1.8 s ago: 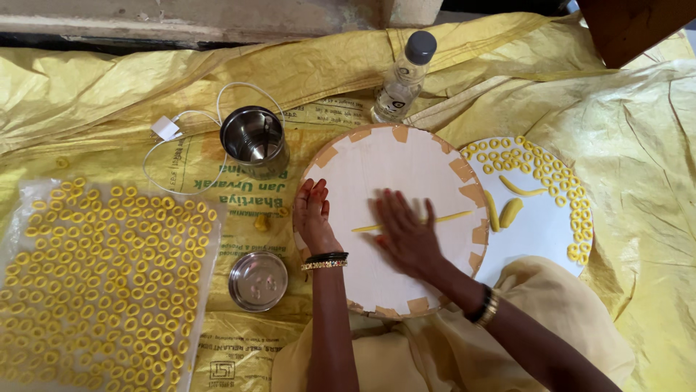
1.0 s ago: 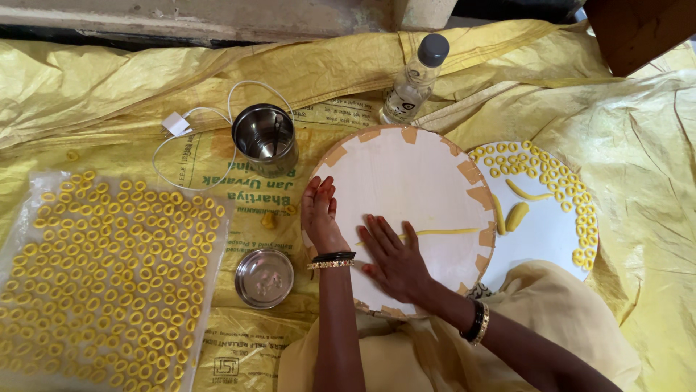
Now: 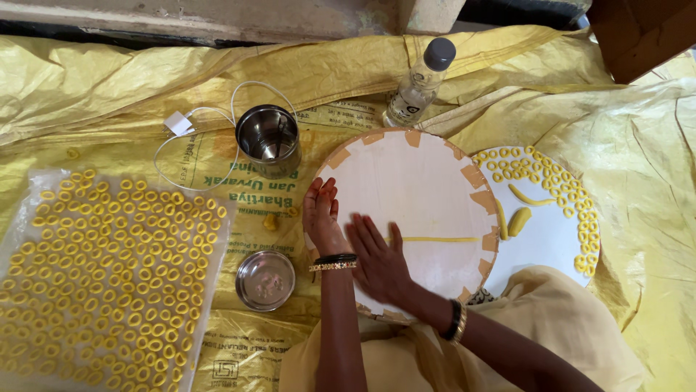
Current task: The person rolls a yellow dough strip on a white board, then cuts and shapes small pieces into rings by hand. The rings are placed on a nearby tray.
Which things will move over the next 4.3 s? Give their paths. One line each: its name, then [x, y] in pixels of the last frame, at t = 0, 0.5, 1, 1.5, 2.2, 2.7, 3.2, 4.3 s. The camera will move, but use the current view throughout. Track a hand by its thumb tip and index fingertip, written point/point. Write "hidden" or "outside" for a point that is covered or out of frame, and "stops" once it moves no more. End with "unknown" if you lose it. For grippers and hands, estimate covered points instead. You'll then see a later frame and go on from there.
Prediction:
long yellow dough strip: [413, 240] [411, 197] [408, 195] [404, 227] [407, 202] [409, 240] [403, 210] [408, 236]
right hand: [354, 262]/[352, 224] [350, 153]/[354, 127] [370, 160]/[378, 134] [340, 256]/[340, 213] [340, 177]/[348, 145] [344, 251]/[340, 214] [402, 184]/[411, 152] [414, 240]/[413, 206]

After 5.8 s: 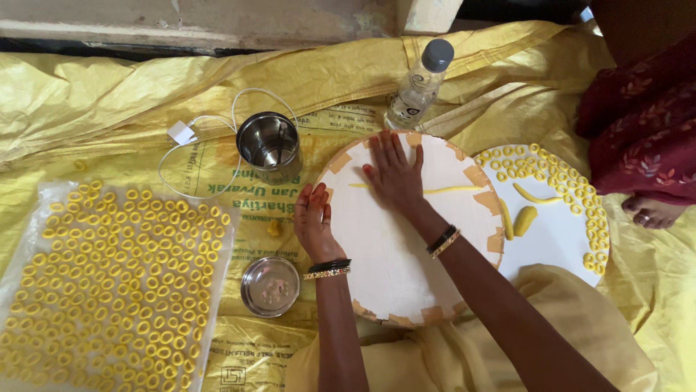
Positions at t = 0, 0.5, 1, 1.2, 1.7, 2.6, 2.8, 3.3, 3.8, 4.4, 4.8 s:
long yellow dough strip: [418, 192] [414, 226] stops
left hand: [312, 197]/[308, 187] [314, 193]/[311, 183] [341, 191]/[352, 203] [341, 223]/[335, 205] [270, 352]/[252, 326] [249, 363]/[214, 360] [304, 319]/[257, 280] [354, 287]/[345, 274] [340, 305]/[336, 299] [335, 304]/[316, 282] [310, 256]/[285, 245]
right hand: [366, 166]/[375, 136] [367, 263]/[366, 228] [497, 280]/[503, 253] [515, 277]/[512, 254] [516, 202]/[492, 198] [483, 176]/[471, 165] [475, 185]/[455, 178] [490, 194]/[468, 188] [489, 199]/[460, 193] [499, 195]/[464, 183] [497, 188]/[466, 180]

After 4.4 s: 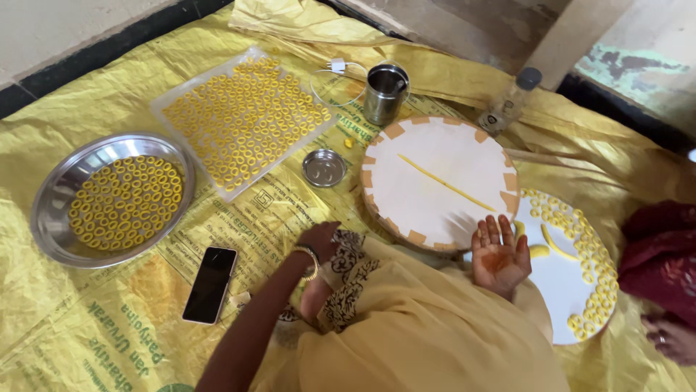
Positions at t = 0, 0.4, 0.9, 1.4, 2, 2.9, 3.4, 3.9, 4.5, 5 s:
long yellow dough strip: [445, 184] [445, 184] [445, 184] [445, 184] [444, 179] [441, 184] [445, 184] [448, 190] [438, 202] [462, 183]
left hand: [343, 246]/[341, 223] [354, 186]/[342, 174] [414, 77]/[408, 81] [372, 137]/[376, 138] [371, 135]/[375, 134] [372, 140]/[379, 140] [365, 140]/[372, 139] [362, 138]/[367, 139] [358, 134]/[366, 136] [356, 132]/[362, 135]
right hand: [526, 238]/[502, 219] [526, 224]/[504, 208] [540, 243]/[502, 220] [510, 238]/[489, 231] [414, 174]/[430, 156] [398, 189]/[415, 167] [445, 199]/[466, 179] [450, 194]/[472, 177] [432, 250]/[454, 227] [485, 185]/[506, 171]

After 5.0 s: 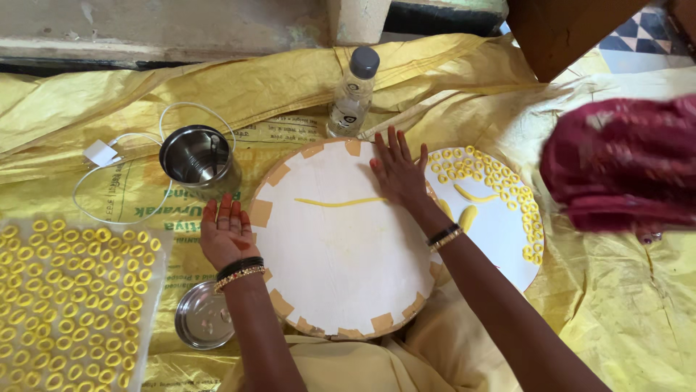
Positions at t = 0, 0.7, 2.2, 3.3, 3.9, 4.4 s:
long yellow dough strip: [368, 200] [371, 204] [370, 227] [372, 244] [364, 202] [368, 223]
left hand: [205, 209]/[213, 201] [207, 209]/[214, 198] [218, 204]/[225, 192] [217, 207]/[223, 194] [210, 209]/[217, 198] [209, 209]/[215, 199]
right hand: [374, 162]/[380, 134] [382, 170]/[386, 141] [329, 251]/[323, 214] [310, 294]/[307, 250] [362, 197]/[368, 164] [369, 225]/[370, 191]

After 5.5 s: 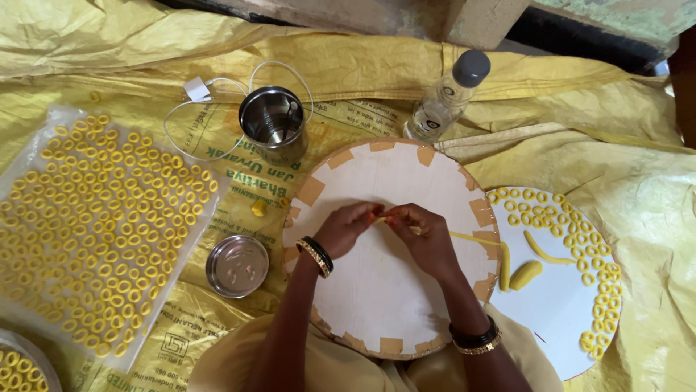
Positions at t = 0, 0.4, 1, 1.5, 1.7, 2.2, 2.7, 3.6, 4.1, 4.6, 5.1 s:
long yellow dough strip: [437, 231] [462, 232] stops
small yellow dough piece: hidden [393, 211] [381, 207] [383, 213] [383, 214] [381, 217] [365, 200] [380, 215] stops
left hand: [373, 215]/[378, 211] [379, 222]/[385, 223] [369, 210]/[381, 201] [378, 221]/[384, 212] [380, 224]/[384, 212] [377, 224]/[374, 212] [359, 210]/[364, 201] [368, 216]/[374, 211] [373, 220]/[376, 210] stops
right hand: [391, 221]/[386, 217] [411, 208]/[405, 204] [388, 225]/[384, 217] [385, 227]/[378, 230] [386, 230]/[378, 232] [390, 228]/[385, 230] [392, 219]/[385, 222] [390, 221]/[386, 209] [392, 218]/[390, 206] stops

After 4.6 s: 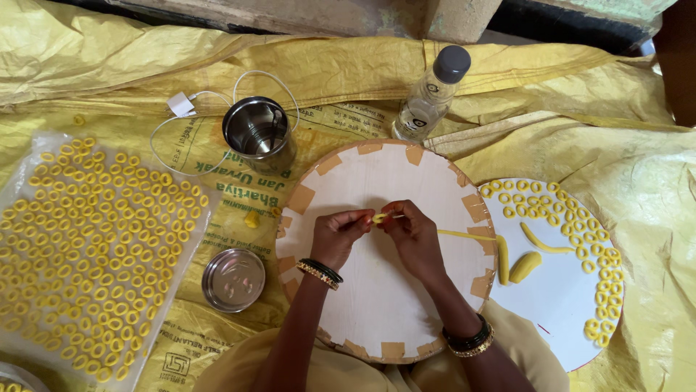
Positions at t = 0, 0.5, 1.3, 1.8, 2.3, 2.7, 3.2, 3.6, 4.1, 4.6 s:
small yellow dough piece: [378, 218] [378, 215] [376, 219] [373, 216] [374, 218] [373, 218] [373, 218] [373, 219] [369, 216] [418, 195]
left hand: [368, 221]/[371, 213] [370, 221]/[373, 212] [371, 221]/[374, 216] [368, 221]/[372, 216] [371, 219]/[368, 215] [365, 213]/[368, 213] [367, 216]/[371, 214] [369, 220]/[370, 214] [362, 216]/[368, 211] [354, 211]/[362, 210]
right hand: [387, 219]/[384, 213] [389, 214]/[385, 209] [383, 219]/[381, 210] [384, 221]/[379, 209] [383, 224]/[379, 210] [382, 224]/[379, 211] [383, 222]/[380, 210] [393, 226]/[380, 208] [384, 223]/[376, 206] [422, 198]/[419, 190]

